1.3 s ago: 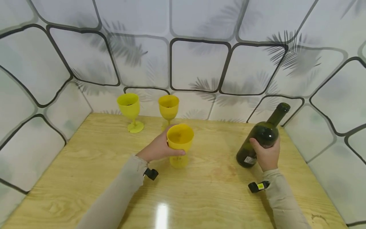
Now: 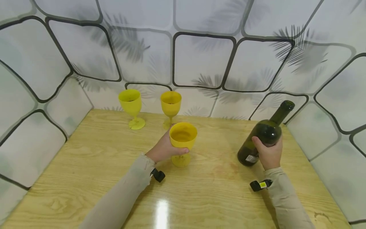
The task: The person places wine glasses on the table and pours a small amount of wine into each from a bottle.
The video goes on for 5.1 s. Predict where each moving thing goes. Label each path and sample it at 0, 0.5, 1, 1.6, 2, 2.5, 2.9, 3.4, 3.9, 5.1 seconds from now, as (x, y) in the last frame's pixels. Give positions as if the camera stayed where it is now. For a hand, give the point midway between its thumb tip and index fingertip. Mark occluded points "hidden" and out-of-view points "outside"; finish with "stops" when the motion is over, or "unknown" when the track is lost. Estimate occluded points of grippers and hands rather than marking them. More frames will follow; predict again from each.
dark green wine bottle: (265, 134) (256, 135) (241, 123) (236, 124) (237, 124) (237, 122) stops
right hand: (261, 131) (252, 131) (237, 122) (231, 125) (231, 124) (229, 124) (228, 123) (228, 121) (228, 122) (226, 124)

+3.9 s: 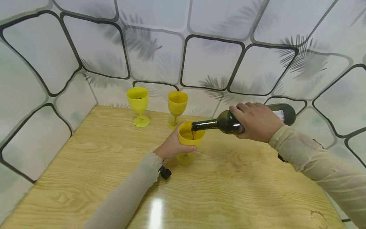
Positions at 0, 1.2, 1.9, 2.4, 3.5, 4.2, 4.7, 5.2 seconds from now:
dark green wine bottle: (244, 121) (241, 122) (244, 120) (245, 118) (246, 115) (246, 112) stops

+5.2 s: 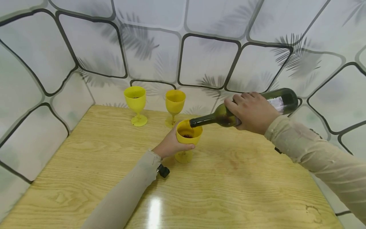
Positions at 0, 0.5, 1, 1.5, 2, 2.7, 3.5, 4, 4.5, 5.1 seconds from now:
dark green wine bottle: (245, 110) (244, 110) (244, 111) (244, 110) (243, 109) (242, 107) (239, 99) (235, 99) (234, 114) (231, 124)
right hand: (231, 115) (232, 116) (232, 115) (232, 116) (231, 115) (230, 112) (223, 102) (220, 103) (223, 118) (224, 125)

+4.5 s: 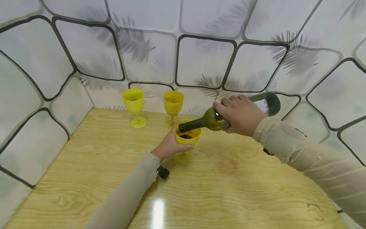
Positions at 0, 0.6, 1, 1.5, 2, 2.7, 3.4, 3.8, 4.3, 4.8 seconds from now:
yellow plastic wine glass: (186, 140) (186, 140) (187, 140) (187, 140) (187, 139) (188, 139) (188, 139) (191, 138) (204, 128) (217, 115)
dark green wine bottle: (232, 114) (229, 123) (246, 123) (263, 127) (268, 129) (272, 133) (274, 132) stops
left hand: (191, 135) (191, 135) (191, 135) (191, 135) (191, 135) (191, 135) (191, 135) (192, 133) (203, 123) (216, 111)
right hand: (220, 118) (222, 124) (242, 123) (258, 125) (262, 126) (267, 130) (272, 128) stops

